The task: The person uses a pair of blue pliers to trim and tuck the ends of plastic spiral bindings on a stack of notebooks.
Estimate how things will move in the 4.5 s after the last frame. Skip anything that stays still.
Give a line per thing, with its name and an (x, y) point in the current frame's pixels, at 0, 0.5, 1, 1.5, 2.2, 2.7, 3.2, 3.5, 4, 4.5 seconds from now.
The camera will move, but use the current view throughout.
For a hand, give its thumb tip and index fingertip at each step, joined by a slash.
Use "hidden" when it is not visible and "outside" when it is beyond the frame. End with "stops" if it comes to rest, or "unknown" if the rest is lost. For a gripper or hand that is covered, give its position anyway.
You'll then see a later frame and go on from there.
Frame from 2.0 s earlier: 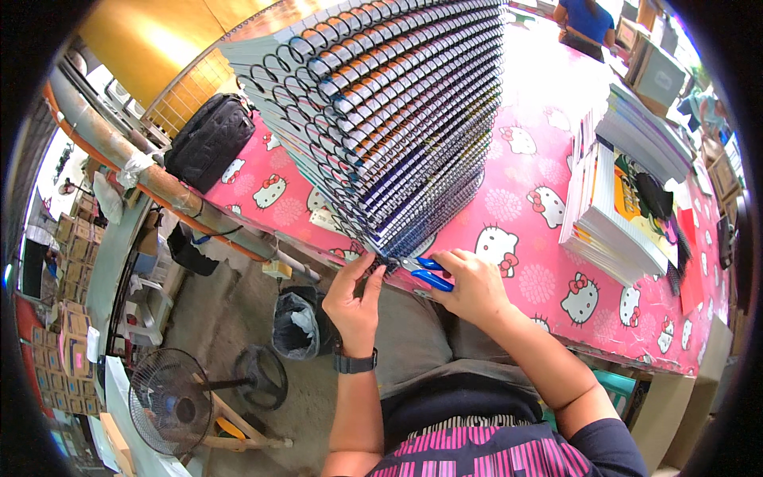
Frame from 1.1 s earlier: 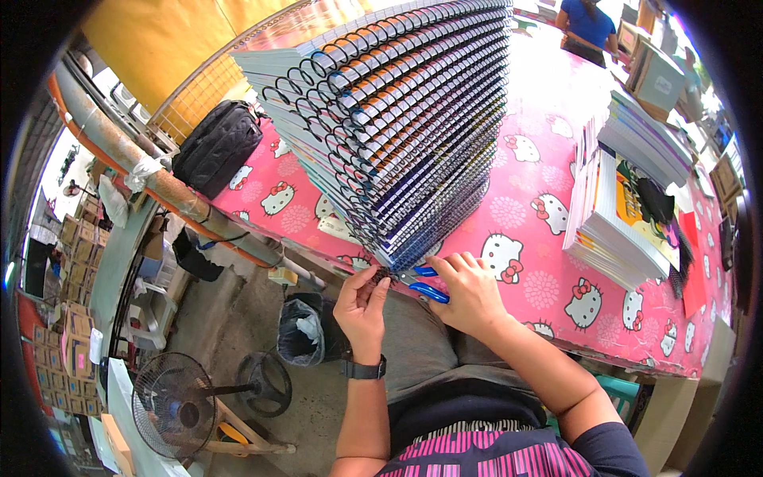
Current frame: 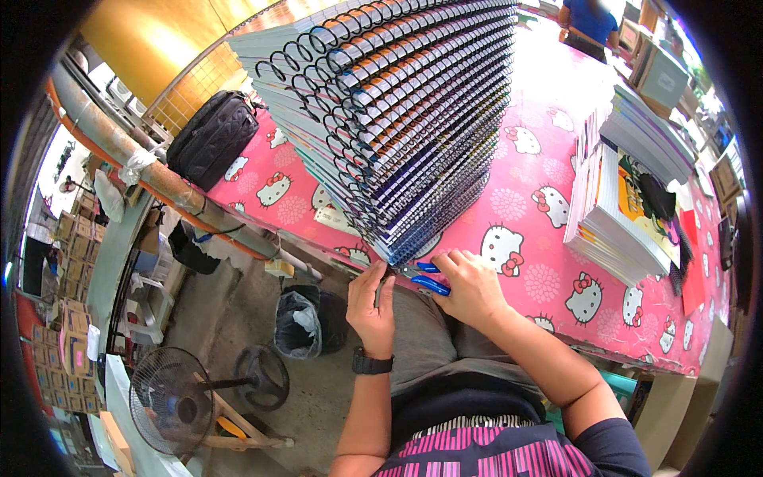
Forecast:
blue-handled pliers: (420, 275) (419, 275) (424, 274) (429, 273) (454, 271) (431, 272) (436, 271) (427, 270) (428, 270) (471, 274)
small bunch of black spiral offcuts: (384, 278) (379, 275) (382, 273) (383, 270) (270, 334) hidden hidden hidden hidden hidden
left hand: (389, 278)/(378, 264) (385, 277)/(375, 265) (386, 276)/(376, 265) (387, 274)/(377, 263) (271, 322)/(263, 318) (397, 273)/(387, 259) (396, 273)/(388, 261) (396, 273)/(388, 261) (396, 272)/(389, 260) (278, 324)/(258, 320)
right hand: (436, 291)/(438, 264) (437, 290)/(434, 254) (436, 289)/(442, 266) (441, 288)/(445, 265) (454, 285)/(453, 255) (445, 288)/(444, 256) (446, 287)/(450, 261) (441, 285)/(446, 259) (444, 284)/(447, 259) (469, 299)/(466, 272)

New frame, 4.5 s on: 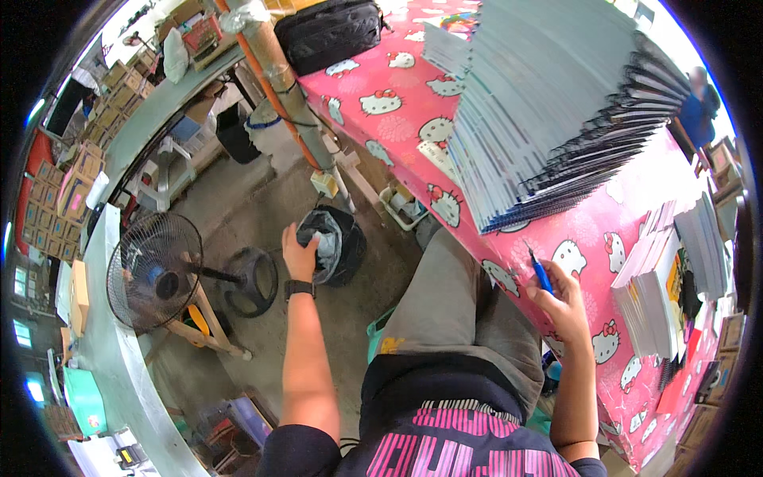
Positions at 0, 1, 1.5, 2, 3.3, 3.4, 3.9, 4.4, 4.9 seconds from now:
blue-handled pliers: (539, 271) (527, 215) (529, 214) (537, 213) (541, 204) (537, 206) (554, 206) (545, 201) (549, 192)
handful of black spiral offcuts: hidden hidden (480, 183) (479, 184) (493, 175) (494, 172) (466, 183) (481, 172) (498, 158)
left hand: (313, 234)/(293, 222) (499, 191)/(487, 168) (497, 184)/(482, 163) (496, 186)/(480, 164) (512, 176)/(494, 164) (515, 173)/(497, 159) (446, 153)/(470, 149) (540, 149)/(504, 129) (543, 148)/(507, 129)
right hand: (530, 291)/(533, 266) (530, 242)/(552, 211) (529, 241)/(555, 218) (534, 235)/(564, 214) (538, 237)/(567, 204) (534, 238)/(560, 209) (549, 233)/(579, 196) (541, 234)/(569, 211) (548, 226)/(580, 193)

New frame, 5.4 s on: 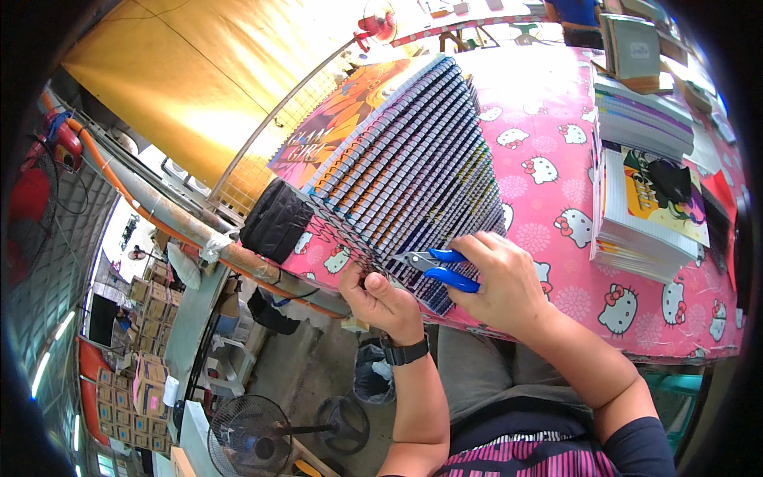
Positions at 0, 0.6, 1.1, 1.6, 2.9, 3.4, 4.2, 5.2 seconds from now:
blue-handled pliers: (438, 266) (423, 258) (419, 255) (417, 249) (395, 216) (401, 225) (404, 214) (569, 259)
handful of black spiral offcuts: (364, 280) (362, 275) (358, 272) (351, 264) (324, 235) (323, 237) (318, 238) (294, 364)
left hand: (369, 279)/(359, 259) (368, 272)/(360, 255) (365, 267)/(352, 251) (357, 259)/(346, 242) (328, 224)/(291, 204) (332, 226)/(284, 205) (320, 224)/(295, 198) (276, 359)/(279, 355)
right hand: (450, 287)/(459, 256) (444, 272)/(449, 238) (437, 273)/(448, 241) (437, 268)/(445, 234) (426, 238)/(431, 197) (429, 247)/(436, 207) (425, 243)/(435, 206) (559, 285)/(548, 260)

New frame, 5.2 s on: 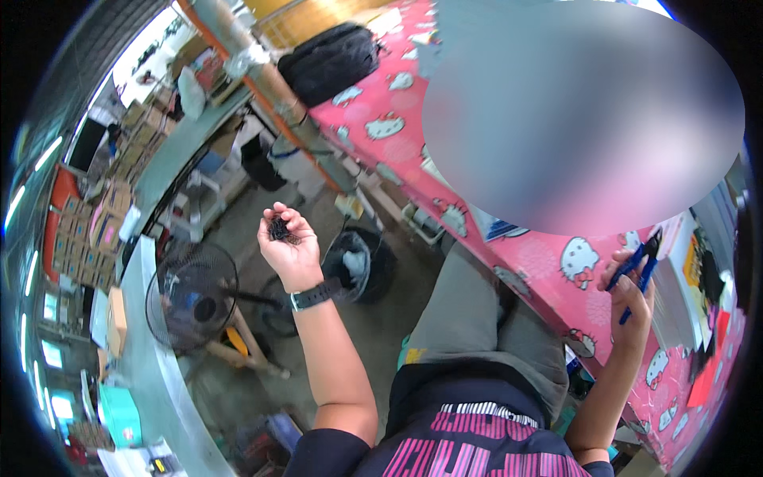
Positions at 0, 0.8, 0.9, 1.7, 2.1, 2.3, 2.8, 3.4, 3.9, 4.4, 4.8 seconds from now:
blue-handled pliers: (639, 265) (603, 227) (603, 210) (580, 121) (583, 126) (574, 134) (577, 140) (605, 198) (627, 185) (608, 135) (594, 155)
left hand: (260, 215)/(266, 211) (309, 114)/(313, 97) (316, 55)/(327, 35) outside outside outside outside (576, 252)/(567, 186) (535, 194)/(538, 182) outside outside/(504, 3)
right hand: (624, 282)/(617, 252) (590, 253)/(588, 204) (584, 241)/(593, 184) (574, 157)/(586, 90) (583, 166)/(612, 109) (573, 172)/(576, 120) (574, 183)/(592, 128) (627, 218)/(592, 185) (609, 207)/(630, 139) (603, 175)/(620, 105) (602, 184)/(595, 131)

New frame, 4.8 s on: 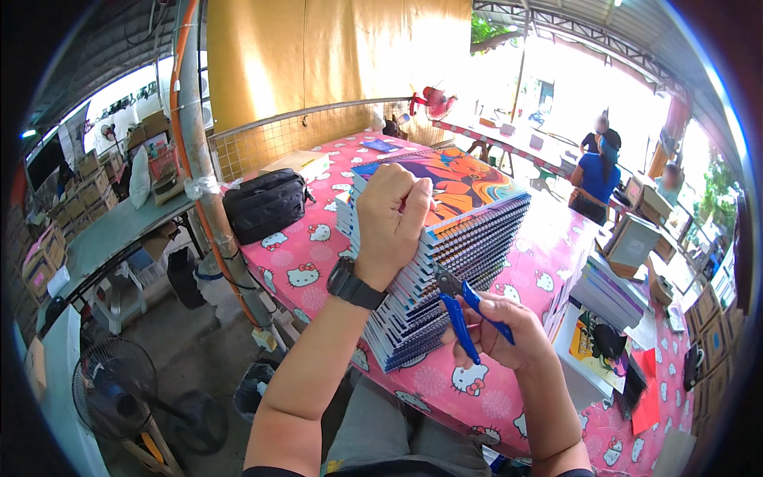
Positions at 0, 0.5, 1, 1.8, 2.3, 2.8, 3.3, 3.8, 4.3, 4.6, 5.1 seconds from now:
blue-handled pliers: (463, 305) (458, 302) (457, 308) (452, 315) (441, 325) (449, 317) (446, 321) (445, 327) (447, 325) (434, 330) (436, 342)
left hand: (421, 182)/(412, 204) (414, 182)/(410, 205) (413, 181)/(406, 207) (406, 180)/(409, 205) (404, 179)/(404, 205) stops
right hand: (466, 324)/(466, 288) (454, 331)/(468, 284) (454, 337)/(471, 287) (451, 337)/(451, 300) (454, 330)/(430, 331) (444, 342)/(468, 296) (447, 341)/(461, 306) (443, 354)/(462, 310) (446, 350)/(463, 307) (441, 347)/(426, 342) (447, 345)/(424, 344)

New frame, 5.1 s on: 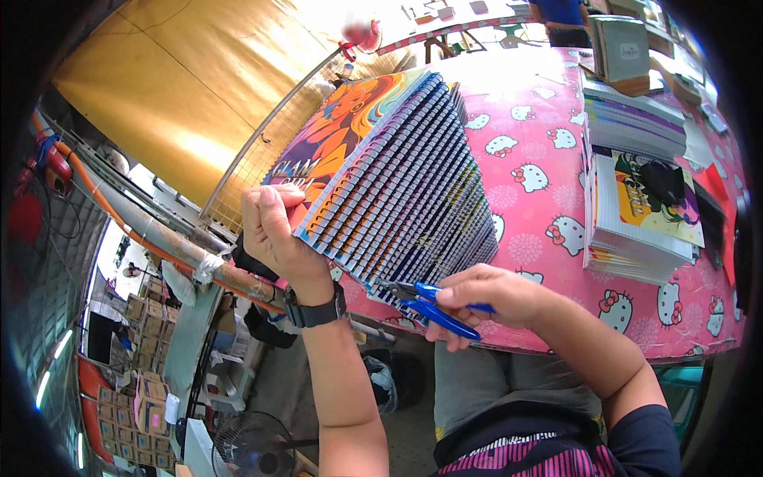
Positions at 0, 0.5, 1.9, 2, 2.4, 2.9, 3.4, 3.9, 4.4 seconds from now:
blue-handled pliers: (432, 304) (426, 299) (435, 312) (435, 321) (434, 312) (441, 310) (443, 311) (440, 318) (443, 319)
right hand: (439, 306)/(426, 307) (437, 321)/(430, 281) (440, 327)/(436, 305) (443, 318)/(434, 333) (442, 330)/(440, 292) (453, 325)/(449, 286) (453, 332)/(452, 300) (451, 329)/(445, 323) (456, 337)/(448, 294)

